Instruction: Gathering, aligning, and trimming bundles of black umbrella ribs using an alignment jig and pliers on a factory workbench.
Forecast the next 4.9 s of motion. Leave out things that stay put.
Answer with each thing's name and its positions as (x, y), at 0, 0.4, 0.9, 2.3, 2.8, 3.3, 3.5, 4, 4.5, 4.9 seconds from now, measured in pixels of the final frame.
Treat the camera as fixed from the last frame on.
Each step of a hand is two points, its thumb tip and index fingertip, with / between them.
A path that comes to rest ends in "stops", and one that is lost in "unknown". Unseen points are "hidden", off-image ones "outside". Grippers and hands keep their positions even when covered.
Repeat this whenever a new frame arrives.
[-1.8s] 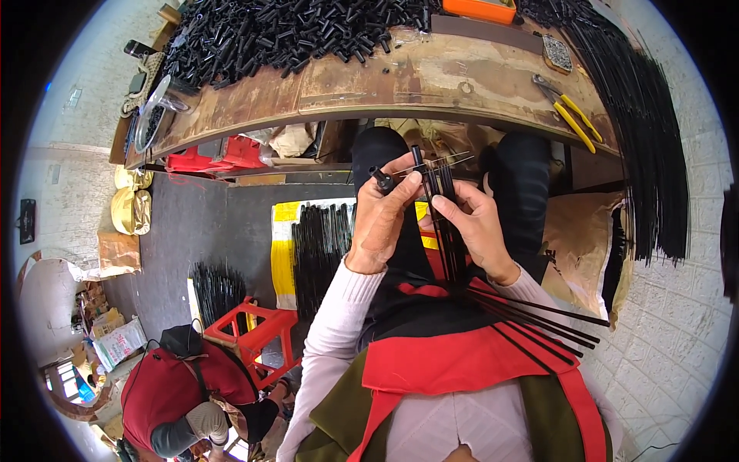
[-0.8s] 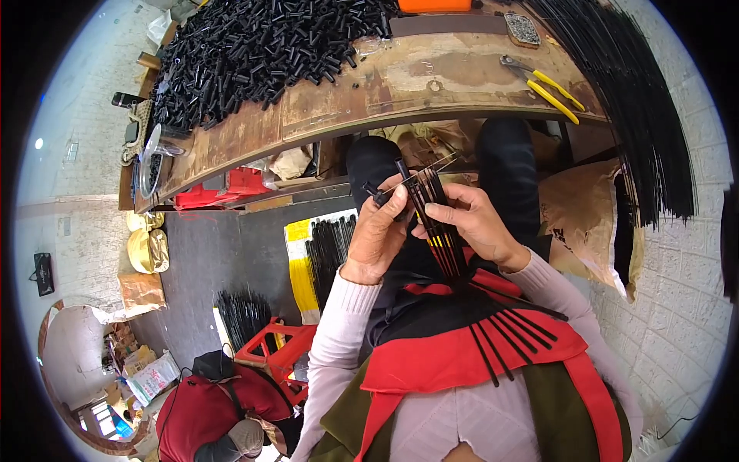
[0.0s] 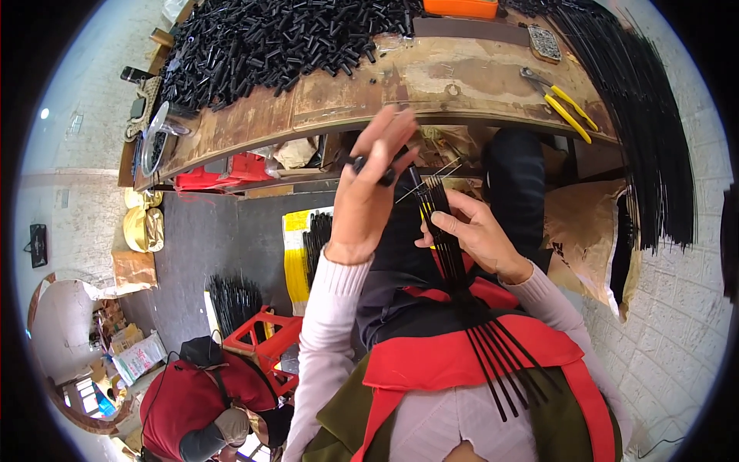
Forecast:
bundle of black umbrella ribs: (453, 271) (455, 264) (453, 262) (454, 263) (454, 259) (453, 258) (451, 258) (448, 259) (413, 223) (397, 202)
black plastic umbrella runner: (372, 170) (404, 150) (406, 145) (411, 145) (410, 147) (406, 150) (401, 151) (398, 155) (381, 155) (368, 145)
left hand: (378, 143)/(390, 114) (418, 165)/(424, 144) (413, 158)/(414, 138) (409, 156)/(415, 136) (410, 159)/(410, 140) (417, 183)/(388, 139) (413, 184)/(376, 139) (406, 187)/(399, 139) (392, 194)/(385, 166) (385, 180)/(381, 155)
right hand: (434, 217)/(421, 206) (437, 214)/(423, 203) (437, 212)/(422, 198) (438, 207)/(422, 195) (438, 202)/(424, 193) (433, 201)/(420, 192) (430, 202)/(416, 194) (431, 208)/(412, 201) (422, 207)/(413, 186) (412, 201)/(408, 193)

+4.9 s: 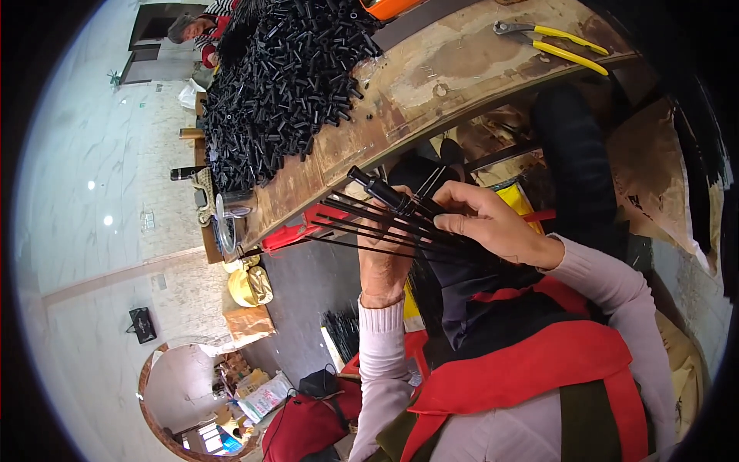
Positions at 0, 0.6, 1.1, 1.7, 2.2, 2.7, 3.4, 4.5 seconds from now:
bundle of black umbrella ribs: (423, 231) (415, 226) (420, 220) (425, 215) (412, 202) (418, 196) (414, 207) (414, 204)
black plastic umbrella runner: (376, 188) (371, 191) (371, 188) (373, 175) (366, 152) (372, 148) (375, 164) (383, 166)
left hand: (401, 216)/(396, 189) (402, 223)/(393, 183) (403, 221)/(395, 186) (398, 195)/(402, 164) (415, 191)/(396, 180) (411, 183)/(402, 176) (426, 188)/(413, 178) (430, 191)/(432, 180)
right hand: (436, 225)/(431, 217) (431, 218)/(426, 213) (431, 215)/(424, 210) (436, 208)/(430, 204) (427, 200)/(422, 185) (430, 188)/(423, 179) (435, 200)/(430, 186) (442, 200)/(439, 196)

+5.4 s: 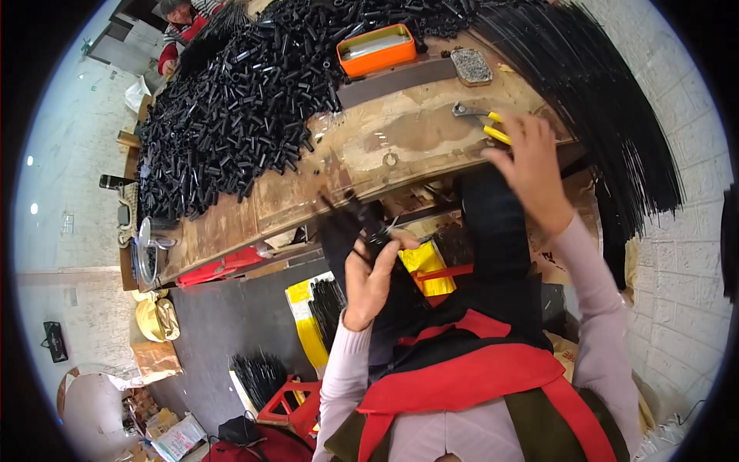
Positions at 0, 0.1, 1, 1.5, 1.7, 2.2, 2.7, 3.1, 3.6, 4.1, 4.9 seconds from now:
bundle of black umbrella ribs: (376, 245) (389, 239) (395, 271) (389, 272) (397, 278) (409, 273) (406, 277) (403, 276) (399, 272) (385, 263) (397, 261)
black plastic umbrella runner: (361, 213) (375, 205) (389, 231) (384, 235) (402, 248) (417, 242) (412, 244) (403, 240) (399, 235) (380, 228) (396, 224)
yellow-handled pliers: (492, 124) (496, 121) (464, 247) (459, 251) (476, 281) (491, 286) (489, 284) (483, 283) (480, 284) (466, 256) (475, 241)
left hand: (394, 241)/(409, 244) (405, 238)/(415, 238) (420, 267)/(428, 238) (414, 273)/(421, 238) (429, 285)/(434, 246) (437, 286)/(448, 250) (437, 286)/(447, 250) (426, 283)/(443, 260) (426, 272)/(426, 282) (408, 256)/(411, 252) (421, 257)/(421, 261)
right hand: (493, 150)/(504, 116) (498, 138)/(506, 106) (477, 249)/(445, 221) (466, 250)/(437, 221) (477, 309)/(466, 287) (500, 312)/(489, 286) (503, 313)/(488, 275) (481, 266)/(508, 308) (479, 279)/(509, 297) (468, 272)/(455, 253) (498, 241)/(457, 213)

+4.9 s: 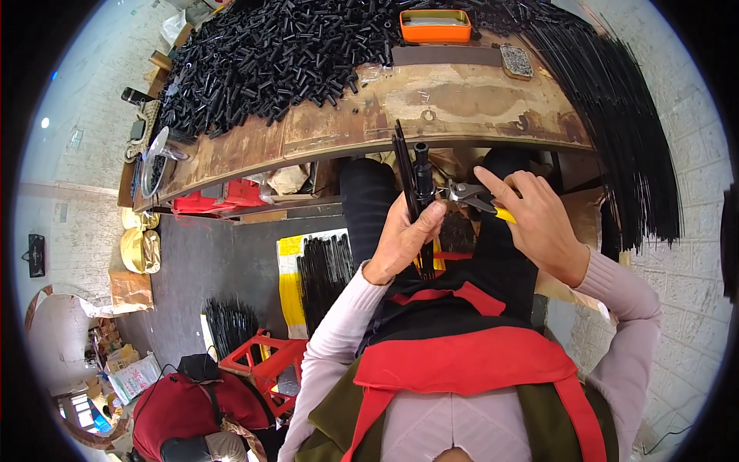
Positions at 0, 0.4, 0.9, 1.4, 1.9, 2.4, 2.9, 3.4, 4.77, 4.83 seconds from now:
yellow-handled pliers: (491, 203) (492, 215) (488, 197) (485, 194) (483, 193) (477, 191) (476, 193) (485, 198) (496, 196) (498, 203)
left hand: (441, 202)/(436, 211) (436, 212)/(432, 214) (440, 217)/(436, 220) (440, 217)/(435, 221) (438, 210)/(439, 205) (432, 202)/(428, 219) (430, 203)/(433, 202) (442, 205)/(443, 205) (424, 196)/(443, 194) (424, 205)/(443, 202)
right hand: (511, 210)/(481, 170) (506, 220)/(481, 181) (508, 198)/(477, 168) (508, 200)/(473, 167) (508, 198)/(468, 165) (501, 197)/(463, 163) (489, 195)/(468, 161) (494, 223)/(492, 182) (502, 218)/(502, 176) (500, 227)/(501, 186)

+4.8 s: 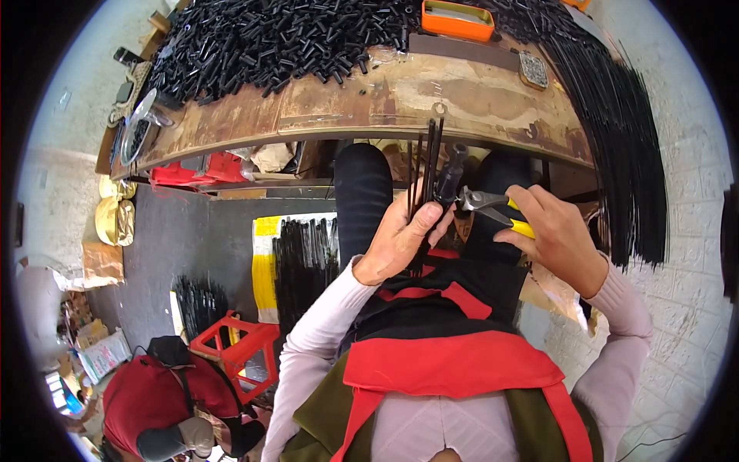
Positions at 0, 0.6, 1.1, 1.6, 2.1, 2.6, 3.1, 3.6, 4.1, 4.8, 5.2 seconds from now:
bundle of black umbrella ribs: (426, 201) (428, 199) (424, 213) (418, 197) (412, 205) (415, 211) (419, 181) (437, 168) (436, 183) (412, 200) (426, 198)
black plastic umbrella runner: (453, 171) (451, 167) (440, 185) (426, 165) (418, 170) (424, 182) (424, 146) (447, 131) (445, 145) (419, 159) (435, 160)
yellow-handled pliers: (505, 211) (500, 234) (493, 241) (482, 221) (463, 232) (474, 248) (487, 228) (531, 81) (547, 64) (545, 100) (501, 169)
left hand: (438, 206)/(452, 203) (465, 213)/(464, 178) (451, 219)/(460, 198) (405, 175)/(448, 186) (390, 172)/(431, 201) (398, 185)/(434, 216) (405, 156)/(442, 177) (442, 140)/(460, 158) (442, 160)/(458, 178) (414, 179)/(439, 193) (421, 173)/(454, 165)
right hand: (503, 236)/(510, 195) (504, 272)/(502, 242) (491, 257)/(484, 228) (476, 241)/(484, 249) (464, 239)/(450, 253) (472, 250)/(469, 283) (482, 237)/(485, 220) (541, 90)/(542, 85) (537, 73)/(539, 79) (527, 93)/(520, 98) (467, 187)/(463, 187)

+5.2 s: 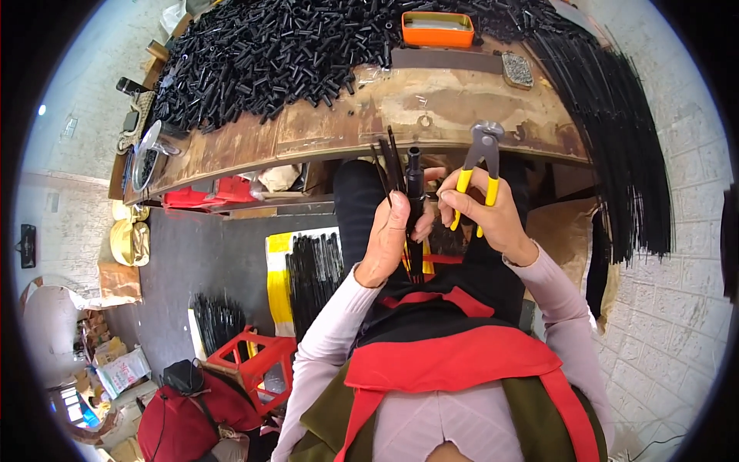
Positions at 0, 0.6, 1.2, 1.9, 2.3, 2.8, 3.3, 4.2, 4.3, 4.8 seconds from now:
bundle of black umbrella ribs: (409, 210) (415, 216) (414, 216) (418, 215) (412, 215) (411, 202) (361, 177) (523, 241) (459, 241) (447, 217)
black plastic umbrella runner: (415, 172) (423, 183) (423, 181) (427, 181) (419, 184) (420, 171) hidden hidden hidden hidden
yellow-handled pliers: (480, 173) (481, 196) (467, 209) (477, 237) (474, 233) (473, 210) (470, 120) (488, 119) stops
left hand: (398, 188)/(436, 174) (400, 201)/(445, 186) (404, 199)/(445, 183) (402, 198)/(445, 208) (395, 199)/(437, 203) (399, 182)/(439, 192) (322, 147)/(361, 133) (413, 227)/(434, 232) (418, 225)/(433, 225) (443, 217)/(442, 199)
right hand: (447, 196)/(445, 196) (443, 213)/(442, 210) (442, 211)/(444, 204) (477, 244)/(463, 227) (474, 246)/(483, 252) (479, 221)/(471, 195) (466, 152)/(470, 121) (547, 260)/(566, 227) (483, 256)/(487, 221) (453, 213)/(451, 194)

